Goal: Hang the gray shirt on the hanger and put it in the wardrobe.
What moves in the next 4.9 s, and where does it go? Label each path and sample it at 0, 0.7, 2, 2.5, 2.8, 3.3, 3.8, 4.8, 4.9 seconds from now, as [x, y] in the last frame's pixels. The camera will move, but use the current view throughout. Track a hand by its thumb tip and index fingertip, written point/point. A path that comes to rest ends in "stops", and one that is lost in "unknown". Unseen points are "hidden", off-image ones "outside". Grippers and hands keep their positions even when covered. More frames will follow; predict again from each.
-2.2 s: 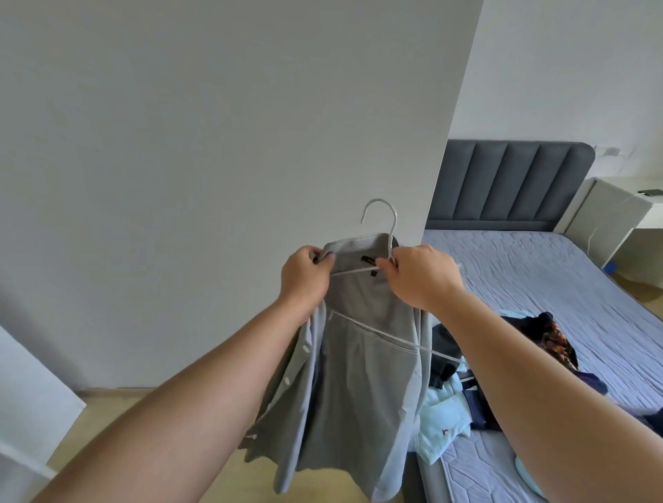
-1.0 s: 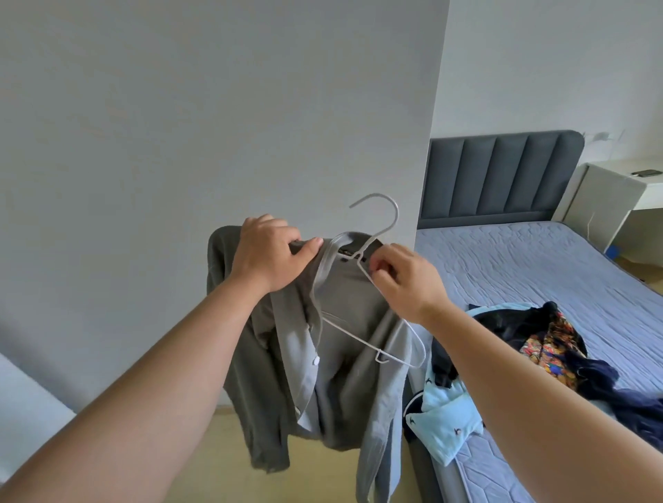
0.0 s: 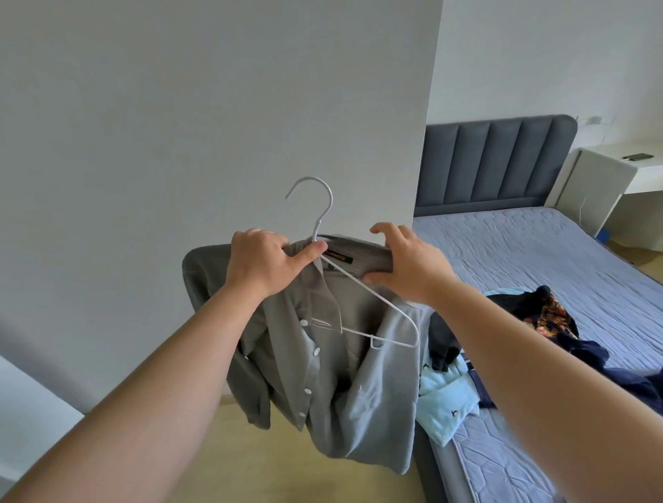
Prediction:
gray button-up shirt: [321, 353] [294, 335] [331, 328] [332, 320] [329, 325] [325, 337] [326, 326] [352, 344] [353, 348]
white wire hanger: [316, 272] [291, 258] [289, 237] [298, 238] [302, 239] [296, 245] [299, 236] [330, 246] [328, 251]
left hand: [322, 246]/[269, 265] [295, 231]/[255, 258] [292, 221]/[264, 264] [300, 229]/[269, 264] [300, 231]/[274, 262] [284, 240]/[261, 265] [296, 237]/[275, 262] [311, 254]/[300, 251] [312, 251]/[304, 252]
right hand: [366, 277]/[373, 239] [394, 269]/[392, 267] [335, 248]/[352, 258] [337, 236]/[352, 231] [344, 226]/[332, 217] [343, 238]/[338, 242] [332, 237]/[344, 250] [359, 226]/[359, 230] [359, 227]/[358, 225]

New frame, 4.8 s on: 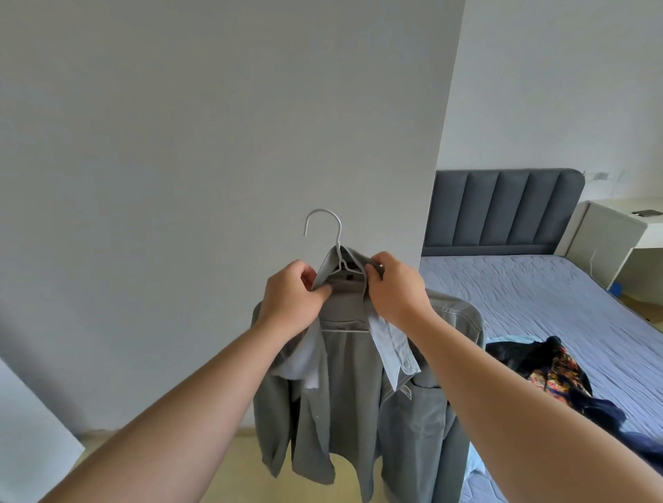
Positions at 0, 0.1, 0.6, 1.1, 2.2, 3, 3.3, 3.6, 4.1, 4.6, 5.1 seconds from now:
gray button-up shirt: [357, 379] [358, 382] [361, 391] [343, 396] [217, 403] [130, 394] [108, 401] [55, 434] outside outside outside
white wire hanger: [342, 280] [340, 285] [352, 294] [348, 295] [189, 330] [88, 339] [51, 356] outside outside outside outside
left hand: [324, 286]/[314, 283] [324, 284]/[318, 284] [309, 299]/[320, 300] [294, 291]/[287, 299] [174, 320]/[186, 319] [64, 325]/[71, 334] [33, 384]/[30, 375] outside outside outside outside
right hand: [371, 263]/[370, 267] [371, 264]/[370, 262] [379, 269]/[380, 268] [378, 272]/[373, 279] [212, 308]/[223, 318] [114, 304]/[110, 309] [97, 313]/[84, 320] [33, 352]/[28, 355] outside outside outside

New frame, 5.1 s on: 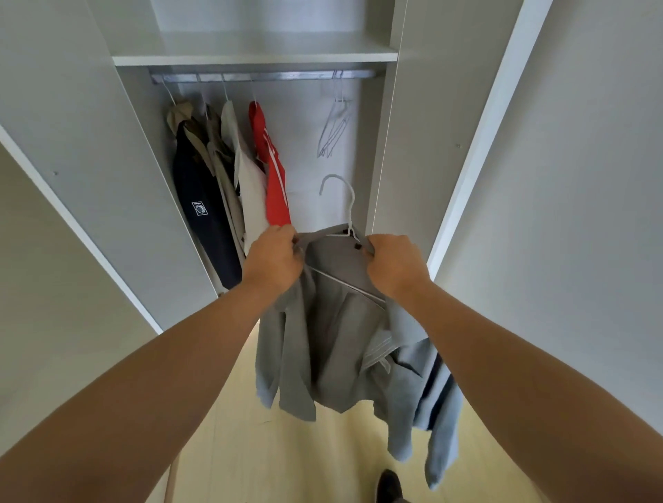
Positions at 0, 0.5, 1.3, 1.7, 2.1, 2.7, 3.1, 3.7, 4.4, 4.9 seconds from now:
gray button-up shirt: [347, 337] [357, 309] [325, 229] [301, 200] [295, 179] [292, 156] [296, 171] [294, 191] stops
white wire hanger: [349, 247] [346, 208] [306, 143] [289, 109] [284, 86] [281, 84] [278, 95] stops
white wire hanger: [331, 127] [331, 127] [331, 127] [331, 127] [331, 127] [331, 127] [331, 127] [331, 127] [348, 123] [355, 120]
left hand: [297, 246]/[296, 244] [349, 196]/[350, 197] [305, 129]/[306, 138] [291, 105]/[292, 115] [284, 83]/[287, 90] [279, 75]/[280, 83] [280, 99]/[277, 95] [322, 123]/[318, 128] [345, 125]/[344, 128] [358, 121]/[358, 126]
right hand: [377, 249]/[372, 259] [369, 222]/[365, 227] [336, 182]/[335, 182] [307, 159]/[303, 156] [300, 143]/[294, 139] [298, 136]/[292, 133] [295, 142]/[296, 146] [324, 140]/[334, 143] [343, 144]/[344, 147] [363, 142]/[367, 137]

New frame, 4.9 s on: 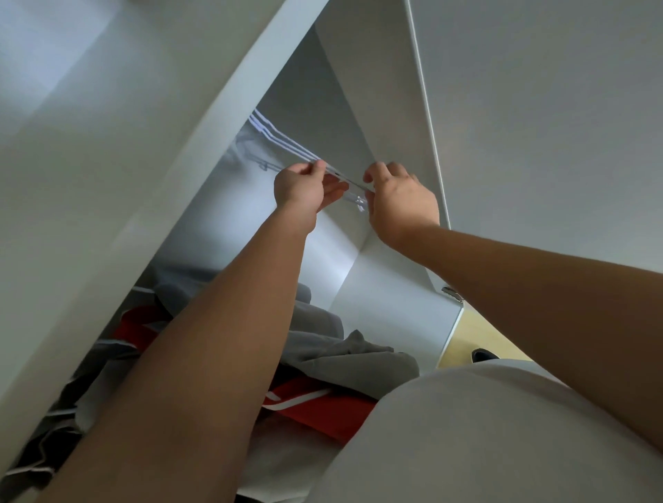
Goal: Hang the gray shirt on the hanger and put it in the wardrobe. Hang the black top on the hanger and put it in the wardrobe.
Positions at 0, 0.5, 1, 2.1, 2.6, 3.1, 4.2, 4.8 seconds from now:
white wire hanger: [300, 164] [280, 168] [281, 196] hidden hidden hidden hidden hidden
left hand: [321, 167]/[328, 173] [317, 167]/[320, 170] [350, 196]/[332, 190] unknown
right hand: [376, 196]/[370, 179] [380, 184]/[377, 184] [426, 214]/[419, 213] unknown

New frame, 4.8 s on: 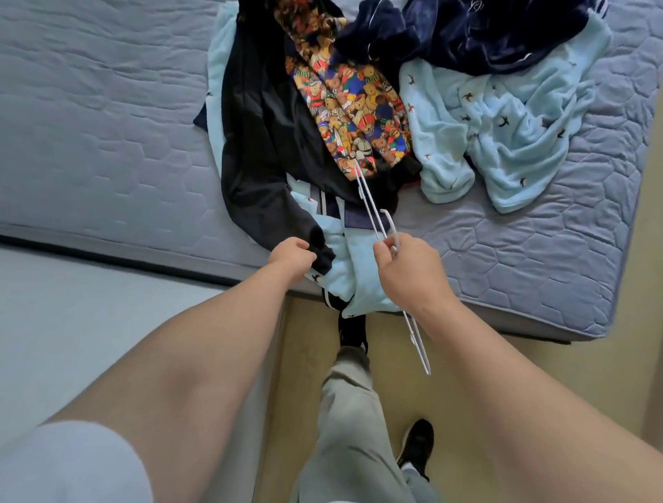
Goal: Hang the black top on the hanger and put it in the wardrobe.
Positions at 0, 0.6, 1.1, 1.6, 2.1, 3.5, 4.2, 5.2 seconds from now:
white wire hanger: [388, 259] [398, 248] [507, 280] outside outside hidden hidden hidden
black top with colorful patterned panels: [306, 124] [303, 125] [325, 130] [337, 195] [368, 250] [518, 163] [507, 179] [493, 175]
left hand: [312, 255]/[308, 247] [290, 224]/[286, 219] [284, 223]/[307, 210] unknown
right hand: [384, 239]/[386, 261] [395, 225]/[391, 243] [471, 245]/[478, 290] outside/[605, 410] outside/[520, 371] unknown

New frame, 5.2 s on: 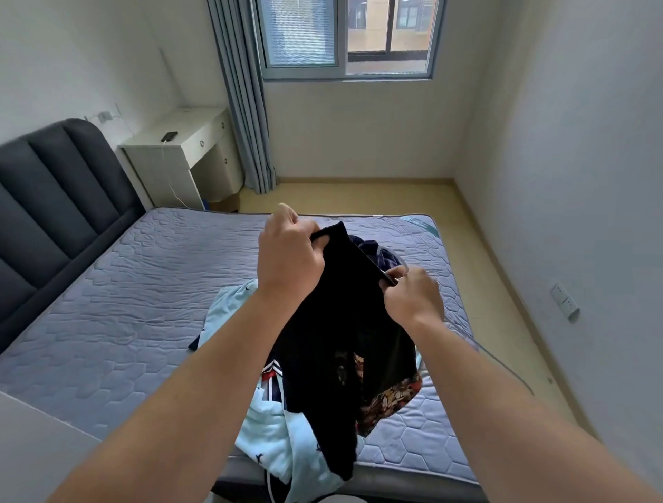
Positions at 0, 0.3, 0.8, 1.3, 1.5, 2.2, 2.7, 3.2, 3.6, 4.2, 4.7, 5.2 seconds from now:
white wire hanger: [440, 316] [404, 293] [417, 308] [390, 279] [386, 268] [390, 264] [375, 244] [348, 216] [354, 205] [316, 232] [317, 236] [322, 243]
black top with colorful patterned panels: [337, 337] [333, 335] [322, 348] [311, 359] [309, 348] [326, 353] [317, 359] [301, 380] [298, 373] [290, 360] [297, 336] [303, 340]
left hand: [323, 235]/[314, 235] [310, 250]/[313, 247] [335, 248]/[322, 248] [303, 267]/[292, 265] [290, 263]/[274, 275] [293, 293]/[321, 277] [280, 301]/[314, 272] [266, 325]/[302, 292] [254, 319]/[296, 287] [264, 296]/[310, 261] [270, 275]/[304, 230] [237, 262]/[249, 246]
right hand: [391, 285]/[384, 277] [398, 298]/[386, 283] [401, 312]/[388, 302] [399, 299]/[386, 282] [394, 287]/[381, 269] [400, 283]/[384, 268] [396, 220]/[385, 230] [389, 211]/[376, 224] [385, 215]/[386, 237] [356, 240]/[364, 257] [355, 246]/[359, 262] [363, 226]/[361, 256]

